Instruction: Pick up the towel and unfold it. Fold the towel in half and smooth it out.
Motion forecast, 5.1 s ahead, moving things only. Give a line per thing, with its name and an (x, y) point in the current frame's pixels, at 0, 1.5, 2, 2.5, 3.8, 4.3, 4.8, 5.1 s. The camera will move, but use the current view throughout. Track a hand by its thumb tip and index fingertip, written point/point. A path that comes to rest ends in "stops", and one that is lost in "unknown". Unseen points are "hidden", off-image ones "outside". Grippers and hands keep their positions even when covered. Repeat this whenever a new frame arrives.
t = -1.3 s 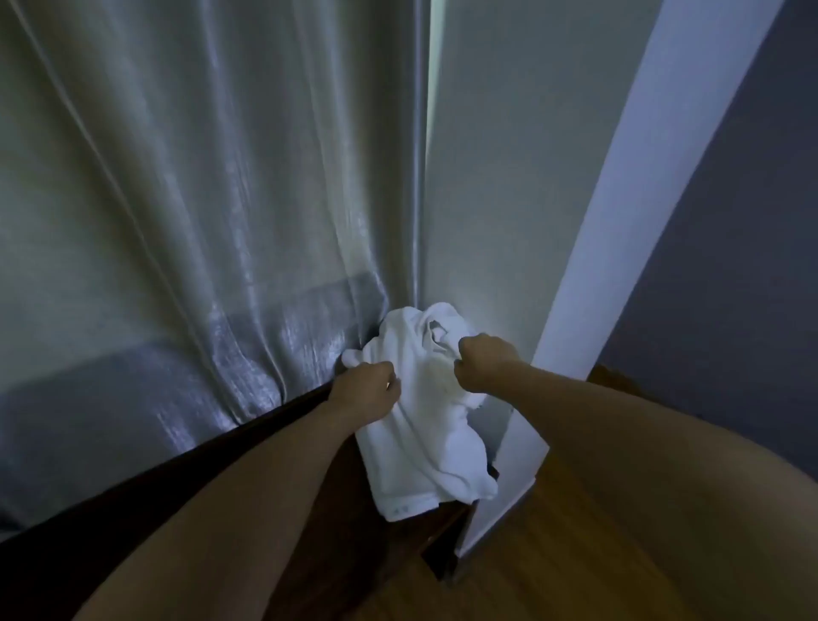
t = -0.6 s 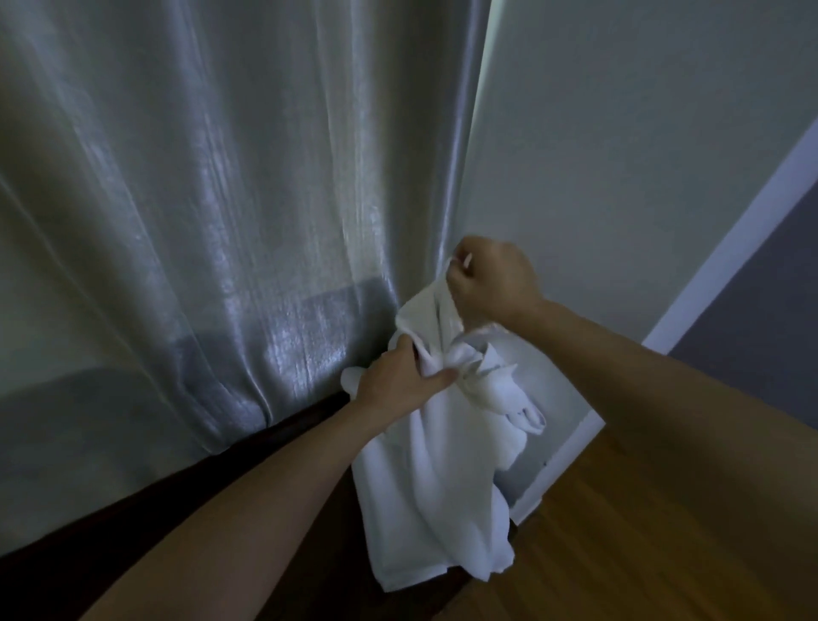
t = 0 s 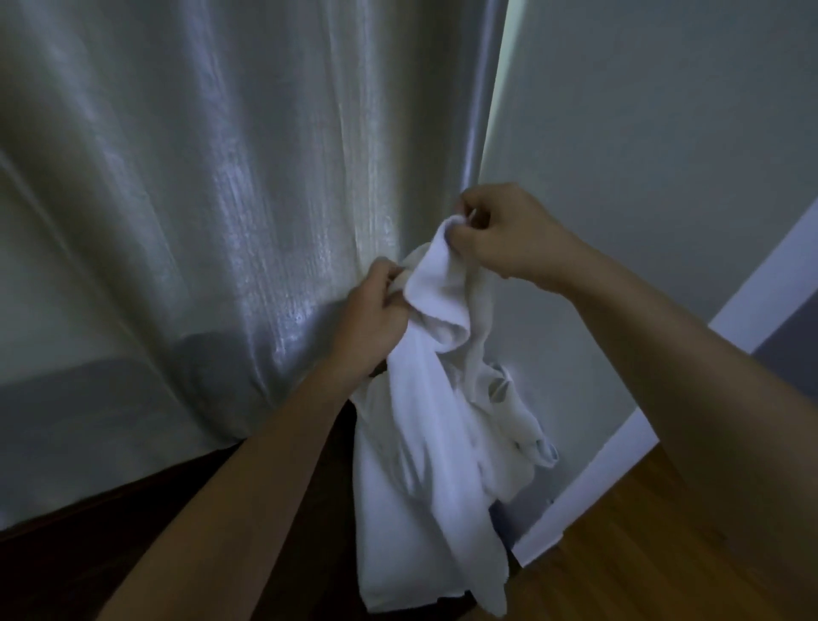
white towel: (437, 384) outside outside outside outside hidden outside outside
left hand: (402, 296)/(404, 289) outside outside outside unknown
right hand: (456, 224)/(463, 239) outside outside outside outside unknown

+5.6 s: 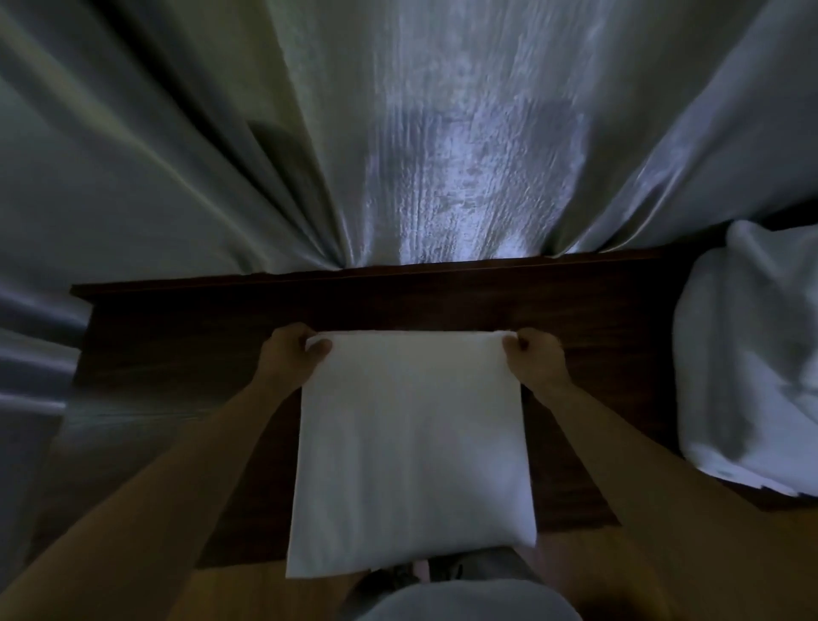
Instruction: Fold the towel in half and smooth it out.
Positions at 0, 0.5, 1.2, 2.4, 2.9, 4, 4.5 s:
white towel: (413, 448) (412, 442) (398, 433) (360, 292) (381, 477) (385, 411) (384, 418)
left hand: (325, 339)/(318, 345) (330, 341)/(324, 341) (265, 355)/(257, 351) (121, 275)/(121, 271) (244, 547)/(246, 547) (286, 376)/(283, 388) (272, 467)/(273, 461)
right hand: (509, 336)/(508, 356) (503, 342)/(502, 350) (541, 322)/(534, 324) (598, 202)/(593, 191) (528, 511)/(518, 520) (480, 355)/(487, 363) (485, 418)/(486, 426)

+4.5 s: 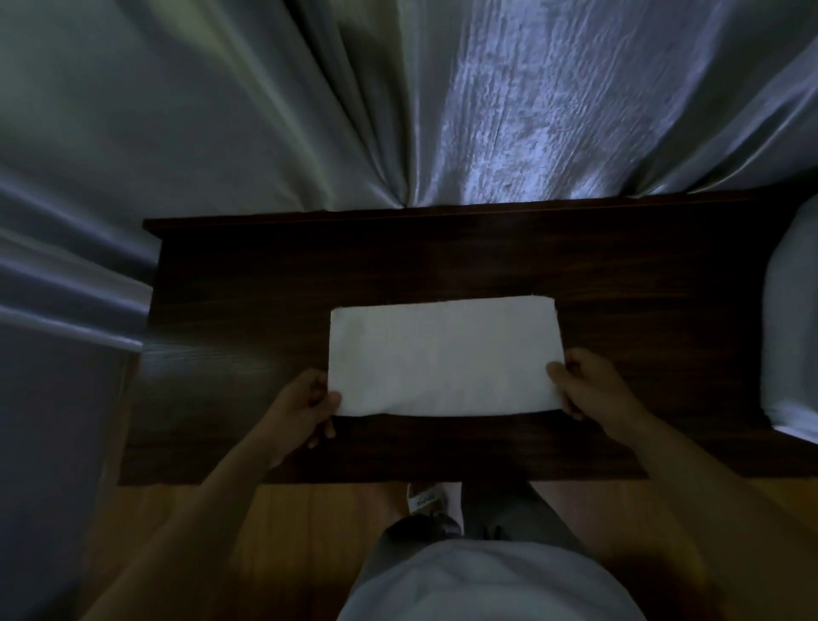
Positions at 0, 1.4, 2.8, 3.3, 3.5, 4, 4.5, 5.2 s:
white towel: (446, 359) (454, 360) (449, 365) (443, 371) (423, 360) (303, 295) (280, 289) (271, 286)
left hand: (337, 398)/(337, 394) (321, 384)/(319, 396) (418, 400)/(396, 333) (404, 375)/(376, 317) (416, 372)/(381, 316) (270, 304)/(236, 247) (234, 290)/(197, 237) (252, 267)/(225, 225)
right hand: (551, 364)/(551, 373) (558, 381)/(574, 387) (445, 380)/(447, 329) (466, 401)/(464, 343) (444, 384)/(439, 328) (304, 314)/(303, 261) (274, 305)/(273, 253) (272, 282)/(271, 242)

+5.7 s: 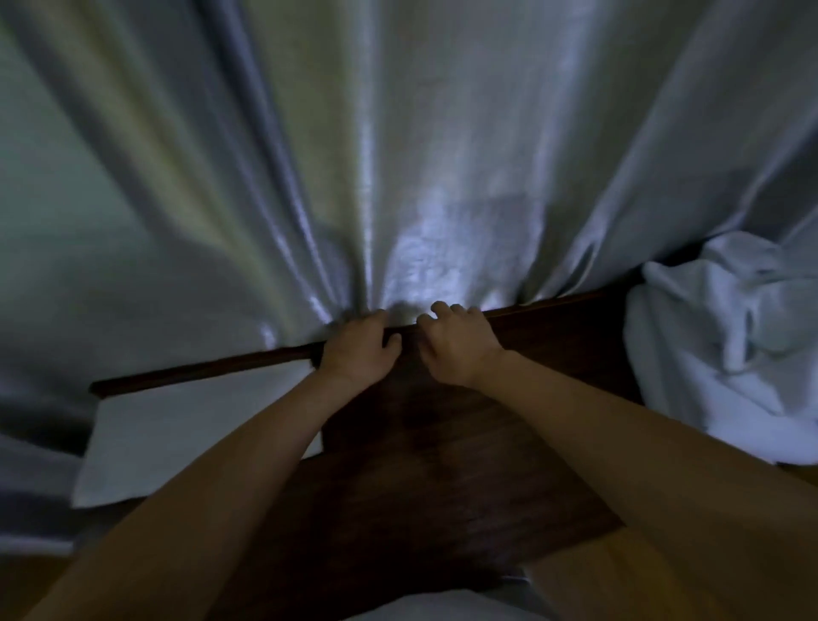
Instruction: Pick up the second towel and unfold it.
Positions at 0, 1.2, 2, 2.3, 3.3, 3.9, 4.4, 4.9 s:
white towel: hidden outside outside outside (796, 152) (645, 290) (607, 295) (603, 253)
left hand: (399, 332)/(384, 331) outside outside outside (702, 132)/(742, 141) unknown
right hand: (421, 346)/(428, 326) outside outside outside outside (681, 282)/(626, 155) (757, 46)/(682, 91) outside

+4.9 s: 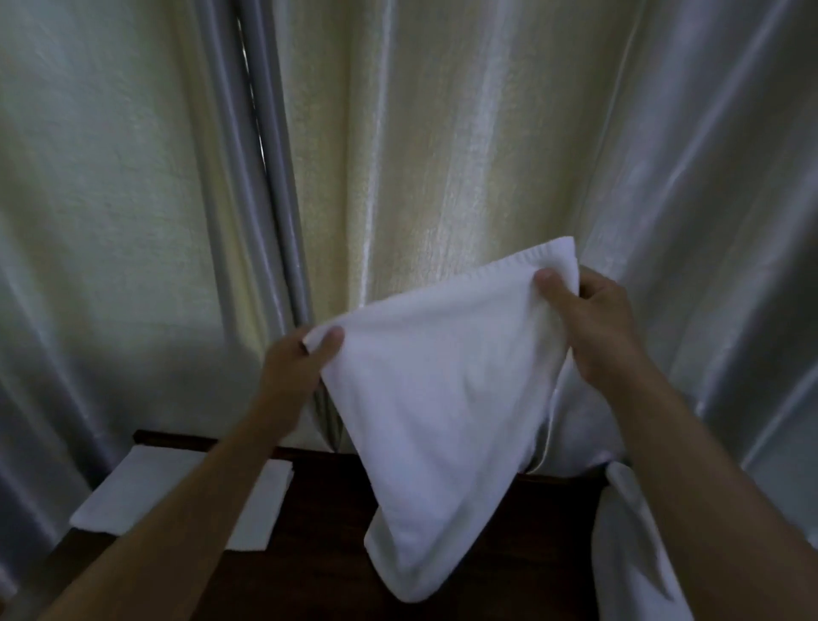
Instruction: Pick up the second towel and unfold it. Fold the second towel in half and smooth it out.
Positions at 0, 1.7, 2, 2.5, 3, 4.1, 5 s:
white towel: (441, 403) outside outside (400, 612) (400, 604) (384, 549) (395, 526)
left hand: (342, 331)/(341, 345) (255, 620)/outside (304, 549)/(301, 568) (339, 492)/(328, 506) (342, 488)/(339, 495) (303, 463)/(305, 439) (311, 439)/(305, 444)
right hand: (542, 272)/(535, 276) outside (505, 563)/(513, 594) (469, 504)/(472, 519) (471, 508)/(475, 520) (501, 481)/(501, 493) (517, 470)/(514, 467)

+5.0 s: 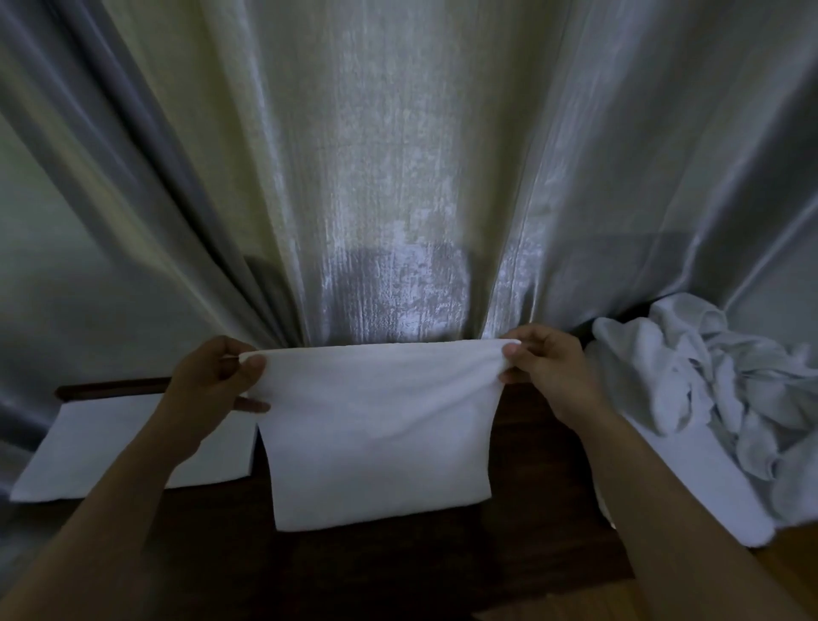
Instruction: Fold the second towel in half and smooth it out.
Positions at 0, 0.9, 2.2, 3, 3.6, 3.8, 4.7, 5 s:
white towel: (380, 431) (383, 472) (386, 477) (386, 485) (386, 485) (386, 486) (285, 455) (227, 488)
left hand: (256, 362)/(251, 369) (264, 535)/(268, 532) (302, 441)/(298, 458) (381, 490)/(368, 445) (326, 460)/(314, 429) (305, 450)/(302, 431) (157, 450)/(138, 440) (67, 504)/(61, 484)
right hand: (508, 348)/(504, 346) (512, 494)/(502, 501) (466, 429)/(468, 445) (377, 488)/(383, 447) (449, 450)/(447, 426) (455, 439)/(453, 422) (408, 417)/(403, 405) (356, 427)/(353, 418)

